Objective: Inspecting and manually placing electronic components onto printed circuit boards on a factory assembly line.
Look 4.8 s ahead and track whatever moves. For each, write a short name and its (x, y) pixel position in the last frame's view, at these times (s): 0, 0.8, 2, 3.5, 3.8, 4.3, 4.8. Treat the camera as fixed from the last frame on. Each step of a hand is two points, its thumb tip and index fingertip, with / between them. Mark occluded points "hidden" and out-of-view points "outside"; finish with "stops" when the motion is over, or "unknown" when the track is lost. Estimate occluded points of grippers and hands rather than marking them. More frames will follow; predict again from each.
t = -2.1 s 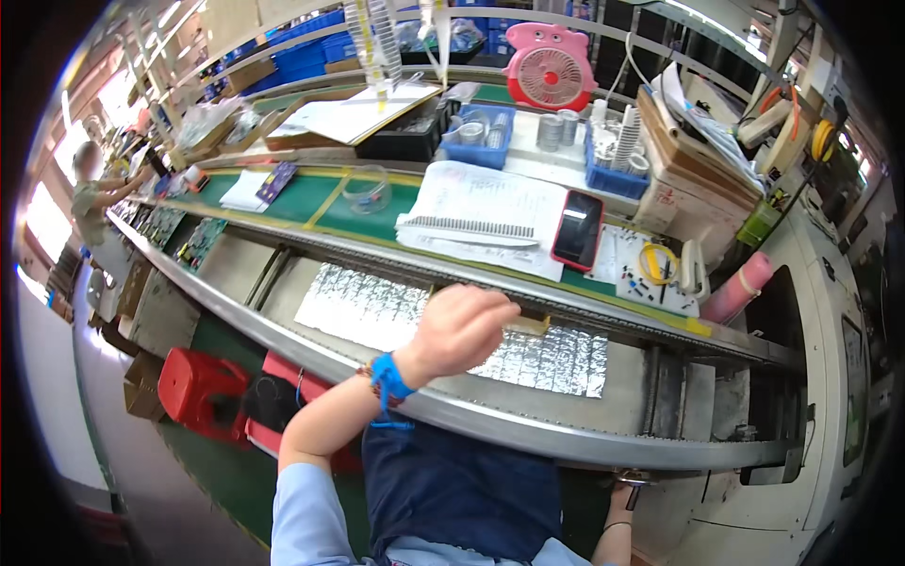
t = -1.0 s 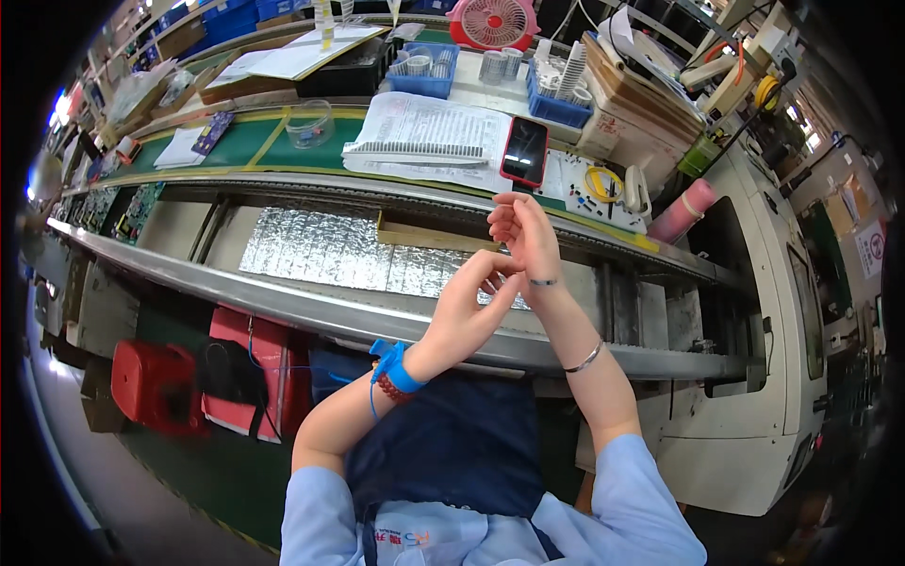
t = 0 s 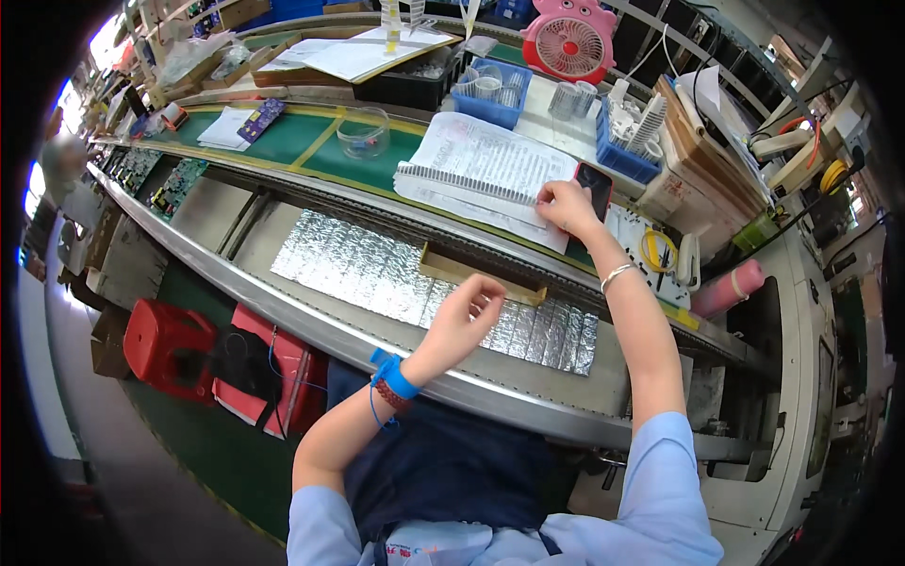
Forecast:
white strip of barcode labels: (471, 188) (535, 269) (530, 267) (516, 252) (504, 261) (497, 251) (546, 221)
left hand: (502, 301)/(500, 289) (467, 221)/(473, 193) (463, 217)/(462, 223) (450, 210)/(459, 202) (472, 225)/(468, 210) (484, 225)/(483, 211) (556, 270)/(552, 277)
right hand: (536, 212)/(542, 202) (612, 312)/(613, 308) (609, 317)/(619, 315) (598, 318)/(605, 314) (584, 323)/(592, 320) (569, 320)/(575, 322) (582, 347)/(596, 324)

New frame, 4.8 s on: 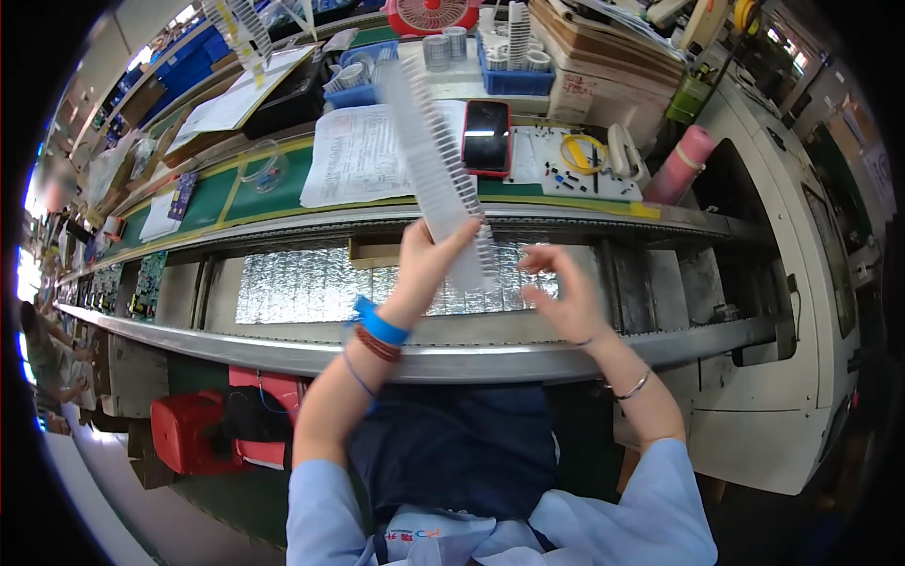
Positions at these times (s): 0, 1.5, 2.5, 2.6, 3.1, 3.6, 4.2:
white strip of barcode labels: (438, 173) (538, 206) (516, 214) (516, 210) (515, 176) (404, 188) (396, 212)
left hand: (464, 216)/(468, 224) (475, 215)/(480, 197) (424, 214)/(440, 195) (428, 212)/(442, 196) (422, 174)/(424, 170) (437, 179)/(442, 164) (452, 212)/(448, 194)
right hand: (522, 283)/(530, 254) (589, 214)/(588, 201) (599, 229)/(596, 194) (599, 224)/(595, 195) (610, 180)/(609, 177) (514, 190)/(503, 172) (504, 206)/(507, 183)

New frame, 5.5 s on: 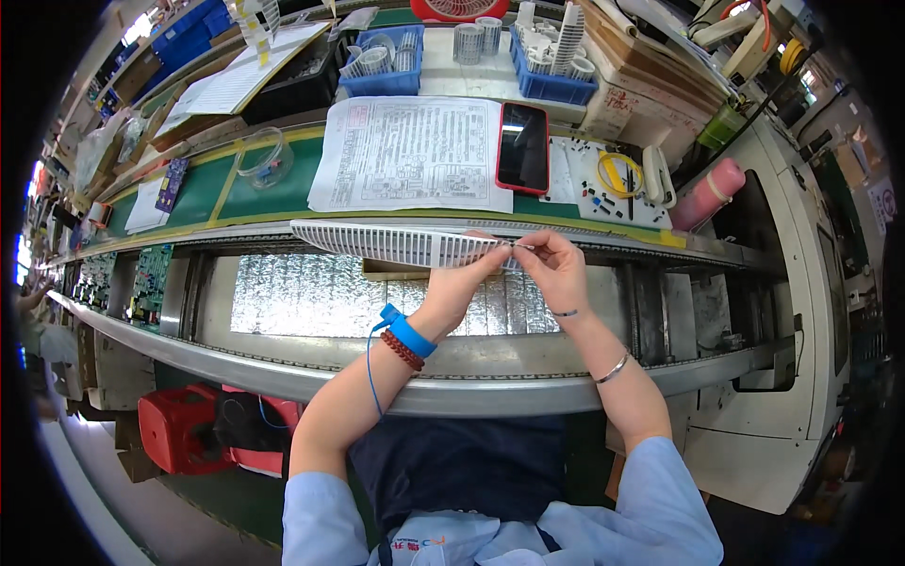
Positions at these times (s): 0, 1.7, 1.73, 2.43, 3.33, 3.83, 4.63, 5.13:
white strip of barcode labels: (407, 245) (424, 234) (424, 232) (427, 227) (445, 213) (440, 211) (439, 219) (446, 207)
left hand: (502, 252)/(498, 243) (491, 234)/(489, 218) (491, 233)/(488, 217) (475, 221)/(468, 202) (442, 201)/(443, 185) (439, 199)/(439, 184) (464, 218)/(452, 198) (438, 200)/(439, 186)

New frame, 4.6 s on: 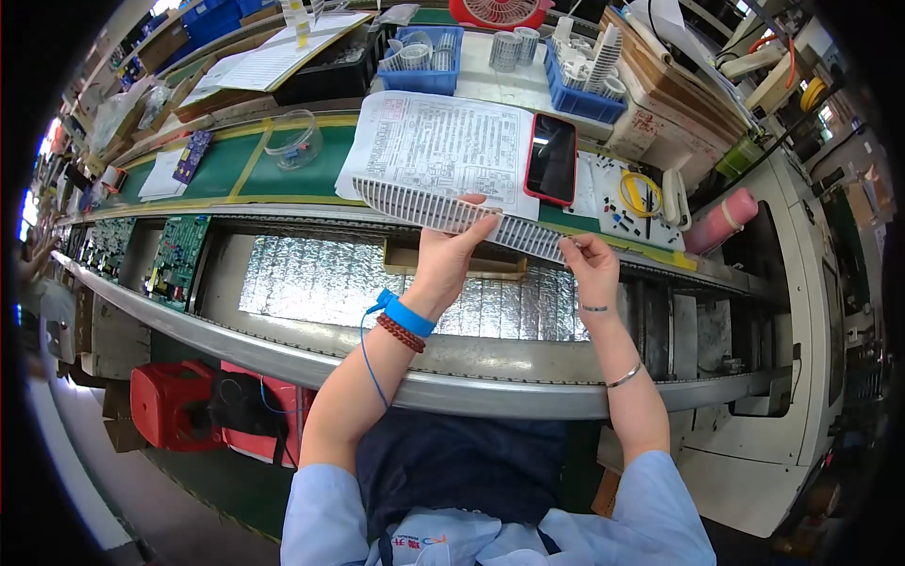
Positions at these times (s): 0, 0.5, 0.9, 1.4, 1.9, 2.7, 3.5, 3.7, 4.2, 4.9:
white strip of barcode labels: (464, 219) (472, 208) (474, 207) (478, 206) (479, 206) (489, 203) (498, 201) stops
left hand: (490, 220)/(479, 200) (467, 200)/(467, 186) (457, 192)/(459, 182) (446, 184)/(443, 170) (449, 186)/(447, 171) (421, 175)/(420, 164) (409, 171)/(411, 168) (408, 171)/(409, 167) (404, 168)/(406, 161) (397, 168)/(406, 174)
right hand: (560, 244)/(563, 243) (569, 237)/(571, 238) (576, 233)/(576, 233) (581, 232)/(584, 230) (583, 231)/(585, 229) (592, 227)/(592, 228) stops

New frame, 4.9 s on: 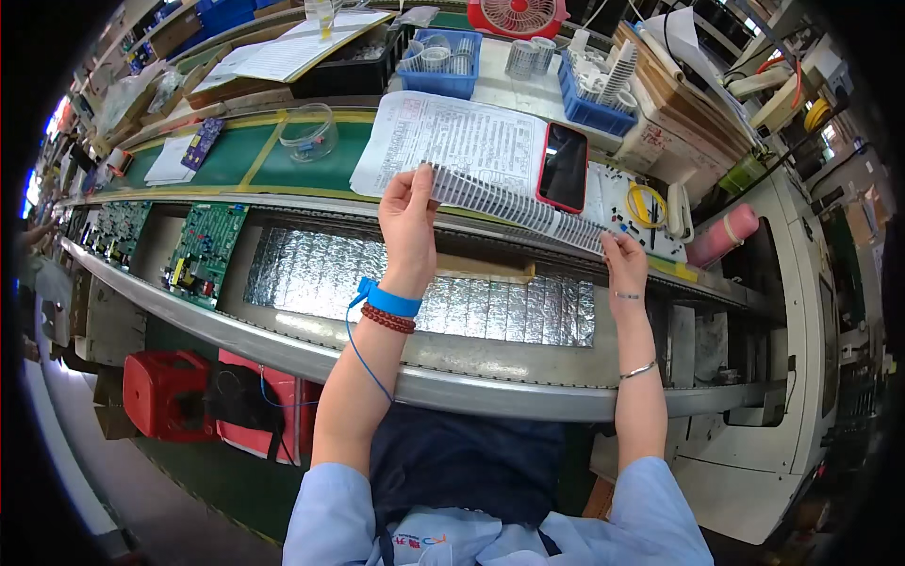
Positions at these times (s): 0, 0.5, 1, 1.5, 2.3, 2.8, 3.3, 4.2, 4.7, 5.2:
white strip of barcode labels: (518, 207) (514, 212) (649, 198) (638, 203) stops
green circuit board with yellow transformer: (205, 252) (205, 252) (205, 252) (205, 252) (205, 252) (205, 252) (205, 252) (205, 252) (205, 252) (232, 253)
left hand: (421, 168)/(429, 175) (415, 173)/(420, 186) (432, 180)/(445, 178) (424, 180)/(440, 180) (525, 234)/(531, 227) (539, 253)/(549, 245) (544, 267)/(548, 249) (539, 262)/(533, 256) (263, 245)/(256, 230) (179, 268)/(166, 253)
right hand: (603, 235)/(602, 236) (601, 232)/(600, 229) (705, 246)/(703, 244) (689, 231)/(684, 232) (563, 249)/(574, 246) (568, 248)/(557, 252) (560, 256)/(551, 258) (553, 257)/(553, 246) (569, 246)/(567, 244) (542, 260)/(540, 260)

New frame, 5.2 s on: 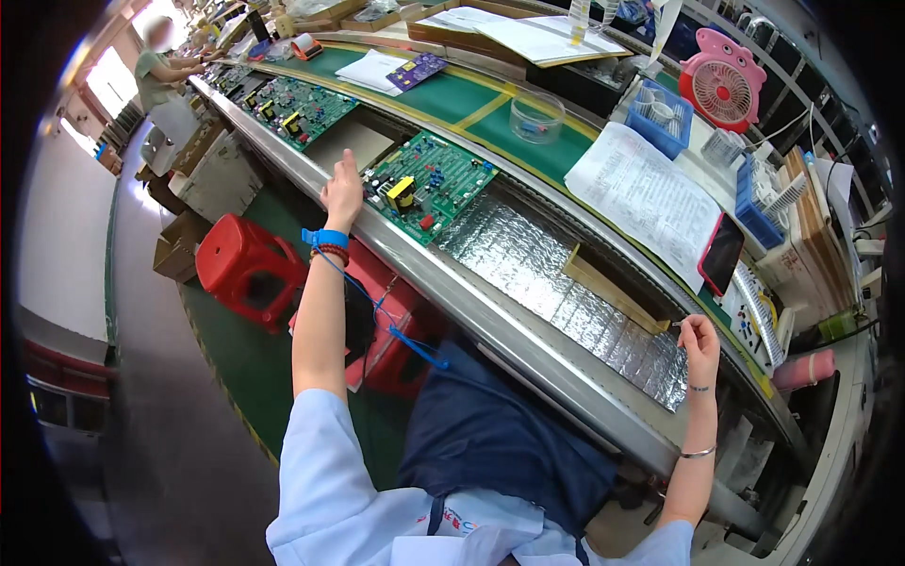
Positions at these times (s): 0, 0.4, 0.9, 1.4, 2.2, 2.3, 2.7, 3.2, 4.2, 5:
green circuit board with yellow transformer: (427, 185) (476, 215) (584, 298) (614, 317) (619, 327) (620, 326) (620, 329) (619, 332) (621, 339) (591, 310)
left hand: (357, 169)/(349, 150) (381, 165)/(394, 177) (514, 262)/(523, 262) (542, 326)/(551, 306) (553, 367)/(571, 347) (556, 367)/(576, 343) (552, 387)/(571, 368) (560, 400)/(580, 379) (565, 405)/(583, 394) (560, 397)/(578, 380)
right hand: (685, 324)/(683, 324) (676, 337)/(674, 337) (639, 355)/(642, 354) (605, 350)/(612, 344) (631, 345)/(638, 339) (653, 352)/(659, 347) (677, 373)/(681, 372) unknown

